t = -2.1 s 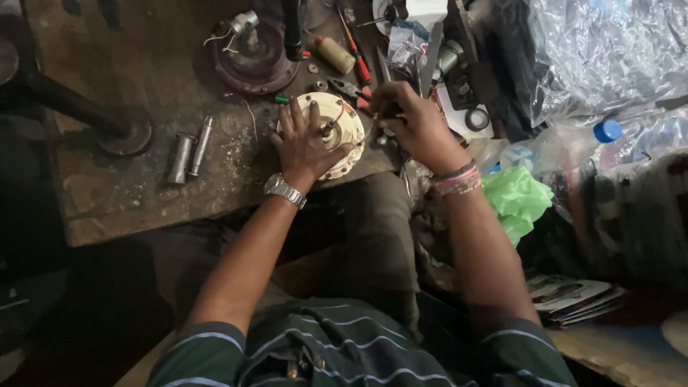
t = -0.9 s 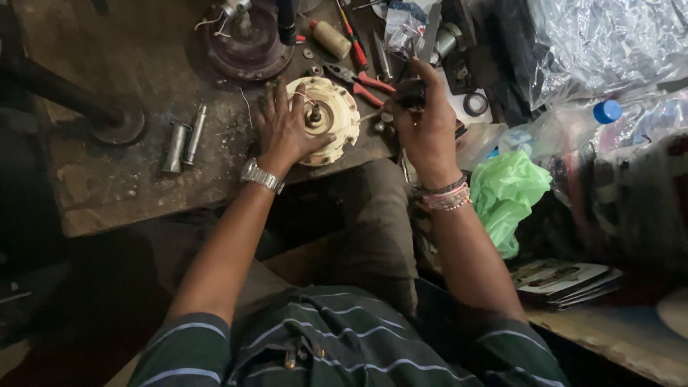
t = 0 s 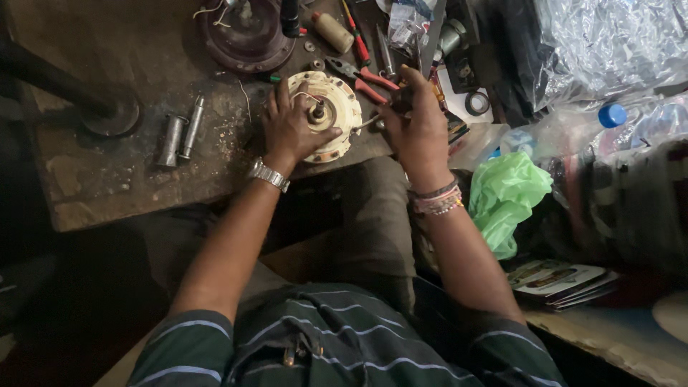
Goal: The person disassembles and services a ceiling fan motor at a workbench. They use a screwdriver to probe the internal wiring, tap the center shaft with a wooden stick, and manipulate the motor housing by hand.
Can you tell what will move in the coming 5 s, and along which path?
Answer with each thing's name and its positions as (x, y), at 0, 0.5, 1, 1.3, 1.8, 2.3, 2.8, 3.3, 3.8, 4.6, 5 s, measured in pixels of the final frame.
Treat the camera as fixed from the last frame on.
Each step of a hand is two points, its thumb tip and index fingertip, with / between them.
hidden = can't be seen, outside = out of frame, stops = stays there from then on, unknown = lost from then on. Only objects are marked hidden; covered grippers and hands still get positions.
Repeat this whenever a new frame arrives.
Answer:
screwdriver with dark handle and white cap: (387, 111) (384, 108) (386, 100) (383, 103) (378, 100) (379, 100) (381, 104) (381, 106) (387, 99) (384, 105) (376, 104)
left hand: (338, 134)/(304, 81) (344, 130)/(302, 85) (346, 127)/(303, 84) (345, 134)/(300, 87) (344, 131)/(301, 84) (345, 129)/(300, 84) (346, 132)/(302, 86) (345, 135)/(302, 89) (338, 143)/(294, 103) (340, 140)/(304, 82) (342, 140)/(305, 81)
right hand: (381, 107)/(405, 68) (379, 109)/(389, 64) (390, 96)/(408, 56) (381, 107)/(384, 66) (379, 105)/(375, 63) (383, 103)/(388, 62) (391, 100)/(402, 62) (389, 103)/(389, 70) (399, 98)/(408, 59) (396, 104)/(406, 64) (381, 103)/(384, 72)

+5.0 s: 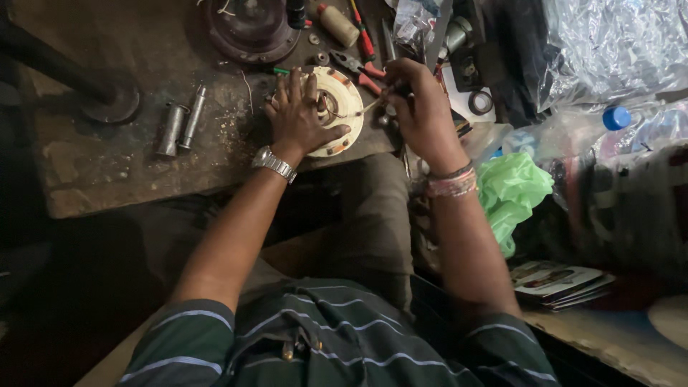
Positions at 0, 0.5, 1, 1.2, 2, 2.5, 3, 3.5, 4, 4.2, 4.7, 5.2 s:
screwdriver with dark handle and white cap: (386, 97) (382, 91) (380, 92) (379, 85) (390, 92) (388, 89) (385, 88) (386, 90) (387, 94) (388, 92) (388, 82) (380, 92)
right hand: (390, 96)/(395, 64) (388, 92)/(385, 67) (391, 96)/(374, 63) (382, 92)/(375, 53) (405, 83)/(418, 41) (396, 89)/(397, 50) (391, 93)/(388, 56) (397, 86)/(403, 42) (408, 87)/(417, 42) (401, 87)/(414, 43) (405, 69)/(392, 74) (394, 50)/(383, 56)

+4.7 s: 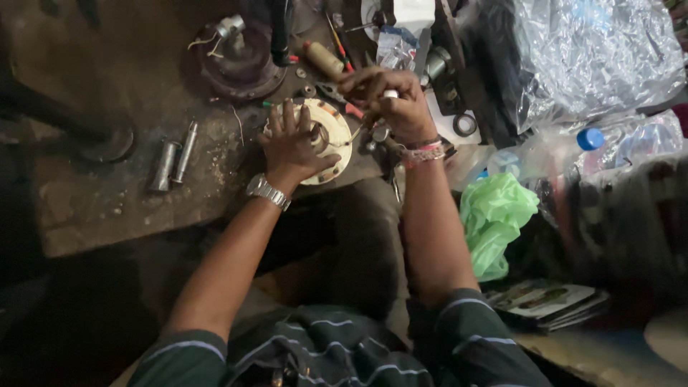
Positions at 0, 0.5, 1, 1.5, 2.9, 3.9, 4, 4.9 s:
screwdriver with dark handle and white cap: (370, 116) (365, 123) (374, 118) (372, 117) (371, 122) (390, 149) stops
left hand: (338, 162)/(302, 107) (337, 163)/(306, 106) (337, 164)/(305, 107) (338, 159)/(305, 104) (338, 164)/(303, 110) (325, 130)/(312, 118) (328, 132)/(307, 125) (337, 152)/(299, 112)
right hand: (385, 104)/(374, 108) (376, 85)/(367, 90) (392, 86)/(378, 96) (389, 92)/(381, 101) (399, 67)/(391, 78) (395, 125)/(390, 131) (398, 124)/(392, 130) (406, 115)/(400, 123)

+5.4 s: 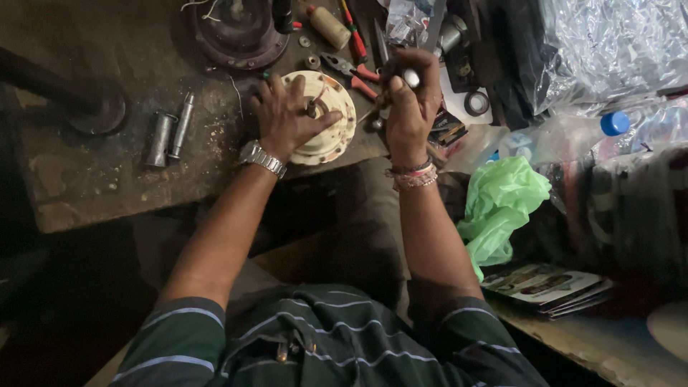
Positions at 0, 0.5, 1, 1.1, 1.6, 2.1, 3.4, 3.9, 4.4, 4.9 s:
screwdriver with dark handle and white cap: (383, 102) (381, 82) (375, 84) (375, 84) (373, 84) (375, 84) (375, 83) (361, 94) (353, 100) (367, 79)
right hand: (398, 77)/(401, 57) (396, 52)/(404, 40) (385, 56)/(390, 51) (384, 56)/(389, 51) (380, 59)/(383, 55) (388, 52)/(390, 48) (388, 54)/(391, 49) (360, 81)/(363, 75) (347, 93)/(348, 89) (389, 51)/(374, 55)

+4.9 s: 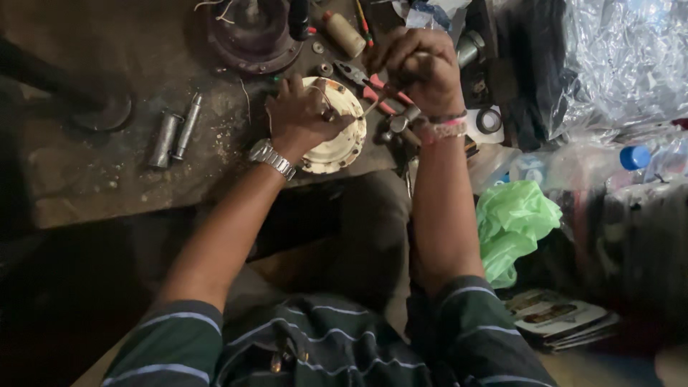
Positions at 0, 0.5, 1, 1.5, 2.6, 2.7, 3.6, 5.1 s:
screwdriver with dark handle and white cap: (388, 92) (412, 88) (390, 86) (383, 88) (375, 95) (381, 94) stops
left hand: (352, 121)/(319, 79) (350, 111)/(321, 76) (340, 114)/(319, 79) (337, 114)/(320, 82) stops
right hand: (413, 66)/(397, 68) (476, 45)/(446, 59) (423, 34)/(409, 53) (405, 42)/(385, 50) (375, 81)/(371, 91) (398, 77)/(388, 86) (406, 68)/(400, 80) (414, 59)/(402, 72)

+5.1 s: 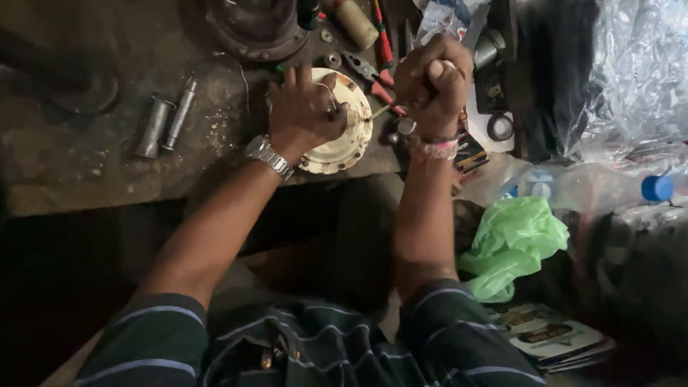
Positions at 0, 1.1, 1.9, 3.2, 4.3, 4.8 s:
screwdriver with dark handle and white cap: (403, 97) (434, 127) (426, 128) (408, 100) (411, 94) (405, 101)
left hand: (343, 110)/(330, 77) (345, 124)/(297, 76) (351, 116)/(331, 63) (352, 110)/(332, 73) (347, 112)/(328, 72) (343, 112)/(329, 75)
right hand: (438, 63)/(422, 75) (491, 96)/(469, 108) (471, 97)/(451, 106) (432, 69)/(438, 51) (457, 45)/(436, 63) (435, 68)/(410, 75)

